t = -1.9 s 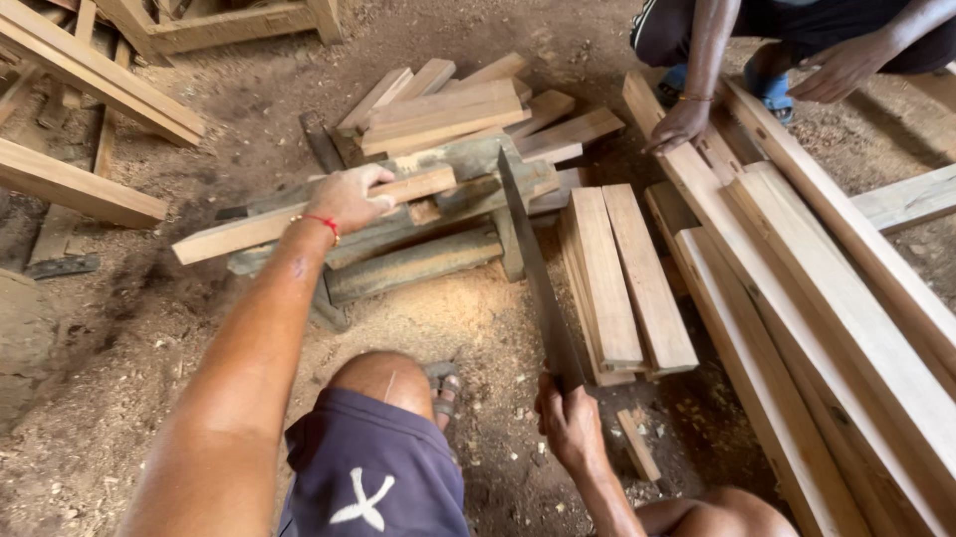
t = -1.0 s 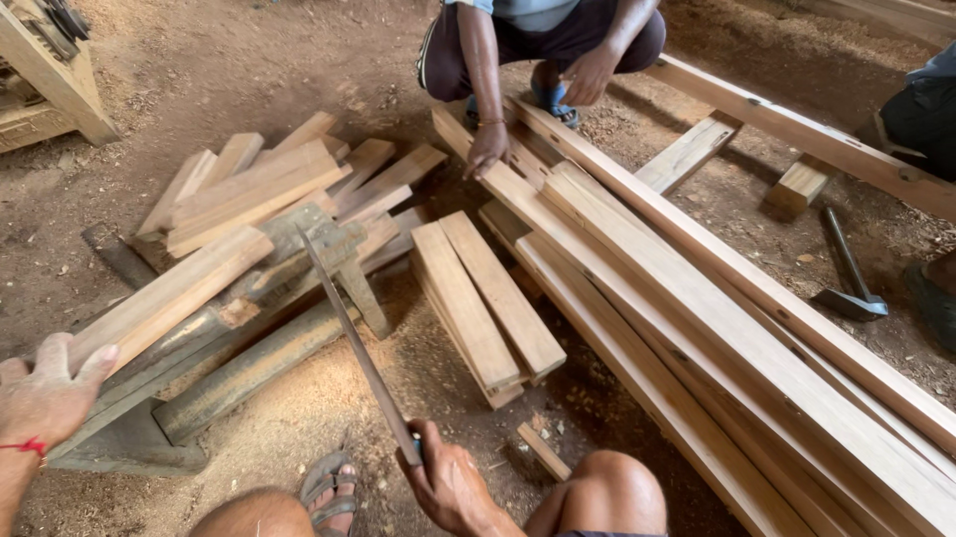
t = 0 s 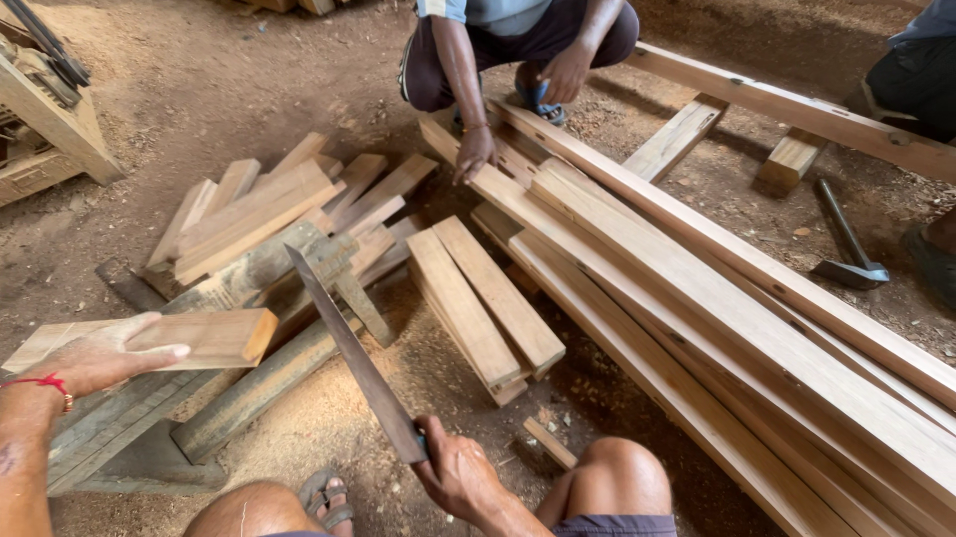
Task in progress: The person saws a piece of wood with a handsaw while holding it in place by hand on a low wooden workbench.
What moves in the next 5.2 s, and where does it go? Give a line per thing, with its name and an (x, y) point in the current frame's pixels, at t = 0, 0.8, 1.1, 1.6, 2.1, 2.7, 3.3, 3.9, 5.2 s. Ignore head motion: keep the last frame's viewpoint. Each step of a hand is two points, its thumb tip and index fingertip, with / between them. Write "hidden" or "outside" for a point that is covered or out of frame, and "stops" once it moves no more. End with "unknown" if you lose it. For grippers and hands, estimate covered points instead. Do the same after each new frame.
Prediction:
handsaw with blue handle: (364, 373) (368, 385) (367, 375) (369, 374) (372, 369) (389, 356) (407, 341) (368, 350) (251, 336)
light wooden plank with pencil marks: (146, 340) (138, 349) (148, 345) (127, 360) (117, 370) (127, 372) (95, 395) (103, 392) (95, 386)
left hand: (178, 359)/(144, 321) (190, 340)/(140, 323) (212, 368)/(171, 307) (219, 371)/(182, 312) (224, 370)/(178, 310) (222, 374)/(172, 322) (219, 370)/(171, 315) (231, 372)/(184, 304) (227, 365)/(178, 299)
right hand: (417, 450)/(416, 435) (422, 465)/(419, 441) (430, 461)/(423, 434) (411, 450)/(415, 436) (409, 439)/(414, 431) (421, 429)/(426, 436) (437, 446)/(434, 438) (410, 459)/(403, 454) (308, 410)/(308, 427)

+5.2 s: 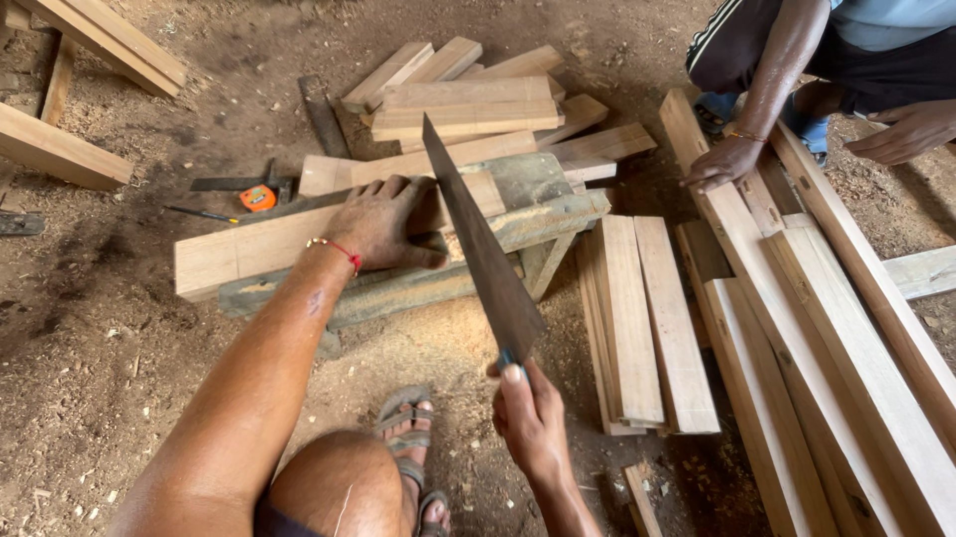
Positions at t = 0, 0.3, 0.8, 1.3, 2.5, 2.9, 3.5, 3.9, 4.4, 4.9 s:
handsaw with blue handle: (485, 261) (485, 266) (476, 230) (480, 233) (520, 320) (464, 206) (471, 211) (528, 345) (470, 208) (499, 278)
right hand: (512, 370)/(492, 377) (510, 386)/(488, 393) (495, 329)/(479, 339) (499, 333)/(482, 344) (542, 442)/(539, 435) (481, 295)/(490, 281) (486, 307)/(492, 295) (548, 468)/(556, 438) (484, 305)/(490, 298) (508, 386)/(504, 393)

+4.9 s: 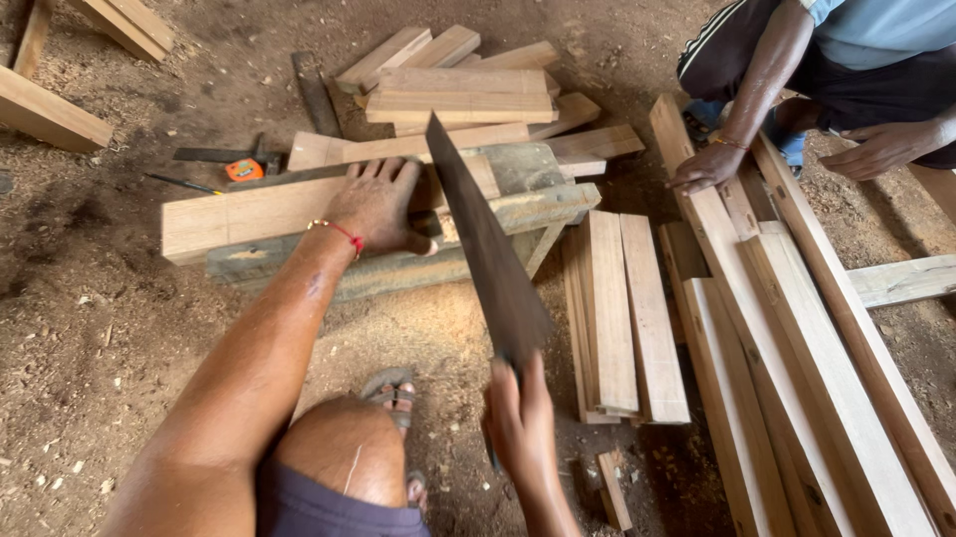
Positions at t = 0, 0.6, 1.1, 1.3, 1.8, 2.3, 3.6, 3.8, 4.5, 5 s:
handsaw with blue handle: (493, 261) (514, 319) (478, 219) (519, 339) (489, 258) (465, 194) (516, 319) (470, 196) (472, 195) (484, 250)
right hand: (496, 366)/(492, 373) (525, 446)/(529, 413) (485, 328)/(491, 312) (528, 466)/(529, 440) (497, 372)/(487, 366) (472, 288)/(475, 282) (529, 444)/(524, 437) (473, 283)/(474, 281) (480, 290)/(485, 285) (494, 353)/(505, 337)

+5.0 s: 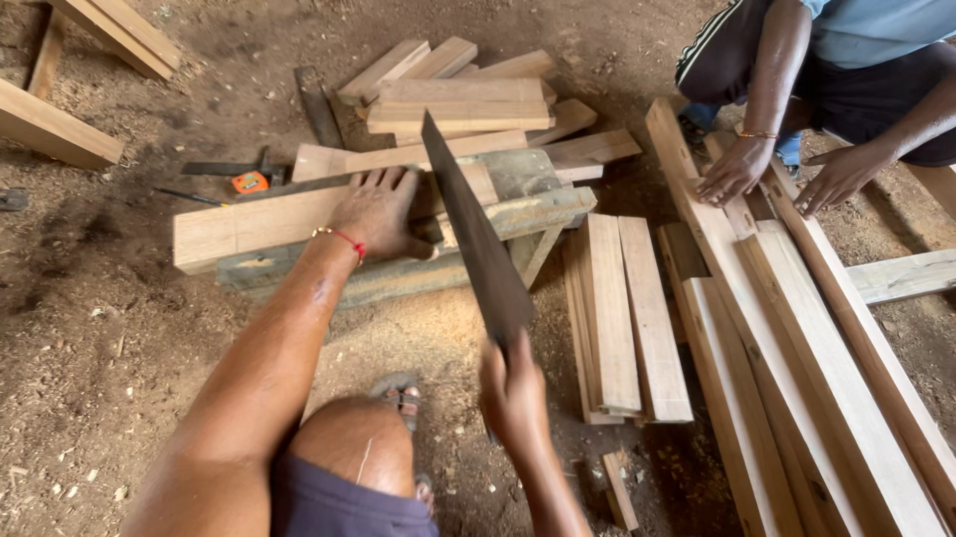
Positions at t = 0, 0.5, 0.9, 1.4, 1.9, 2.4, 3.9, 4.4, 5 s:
handsaw with blue handle: (484, 251) (525, 348) (483, 244) (475, 205) (495, 261) (531, 352) (527, 353) (502, 291) (482, 233)
right hand: (494, 352)/(506, 336) (536, 459)/(528, 451) (498, 351)/(507, 332) (480, 289)/(487, 284) (506, 361)/(523, 342) (541, 474)/(552, 452) (537, 477)/(527, 477) (509, 394)/(501, 409) (495, 333)/(498, 322)

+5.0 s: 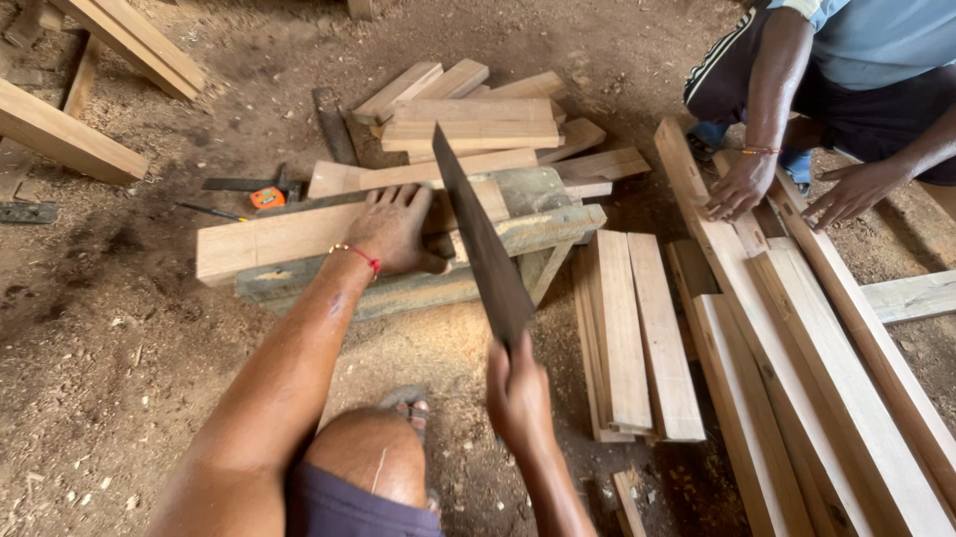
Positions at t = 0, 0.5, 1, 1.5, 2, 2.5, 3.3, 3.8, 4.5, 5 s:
handsaw with blue handle: (488, 254) (524, 348) (525, 361) (492, 264) (574, 378) (552, 375) (570, 374) (581, 378) (536, 358) (512, 286)
light wooden plank with pencil marks: (348, 228) (346, 227) (345, 228) (349, 226) (354, 226) (317, 229) (356, 242) (355, 219) (363, 226) (363, 226)
left hand: (449, 279)/(425, 185) (447, 278)/(432, 197) (451, 278)/(432, 190) (448, 276)/(430, 184) (454, 222)/(440, 185) (429, 220)/(410, 185) (456, 240)/(437, 221) (450, 206)/(446, 165) (462, 280)/(440, 175) (462, 278)/(435, 177)
right hand: (501, 352)/(503, 341) (542, 466)/(533, 470) (543, 480)/(530, 475) (508, 365)/(504, 364) (578, 507)/(562, 505) (551, 495)/(537, 505) (562, 472)/(549, 454) (577, 488)/(557, 499) (549, 473)/(536, 480) (529, 378)/(521, 387)

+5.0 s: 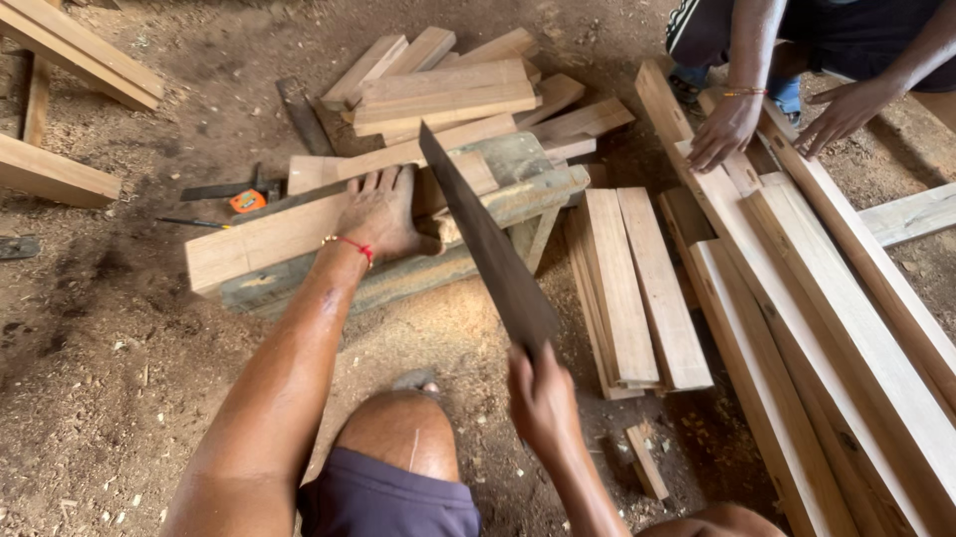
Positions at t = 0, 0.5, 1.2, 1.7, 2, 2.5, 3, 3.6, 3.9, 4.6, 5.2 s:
handsaw with blue handle: (494, 261) (531, 339) (519, 312) (523, 329) (488, 257) (537, 351) (583, 342) (577, 341) (577, 342) (564, 330) (525, 322)
left hand: (445, 260)/(404, 161) (441, 262)/(407, 165) (438, 256)/(403, 163) (438, 255)/(406, 164) (438, 257)/(403, 165) (445, 241)/(407, 159) (432, 189)/(404, 140) (446, 226)/(425, 203) (444, 225)/(428, 203) (447, 220)/(412, 160) (443, 260)/(402, 167)
right hand: (523, 350)/(517, 360) (564, 455)/(556, 444) (551, 419)/(539, 434) (542, 466)/(540, 442) (515, 350)/(509, 359) (567, 465)/(557, 467) (589, 449)/(572, 434) (581, 441)/(566, 427) (581, 441)/(565, 428) (586, 446)/(569, 450) (556, 436)/(546, 453)

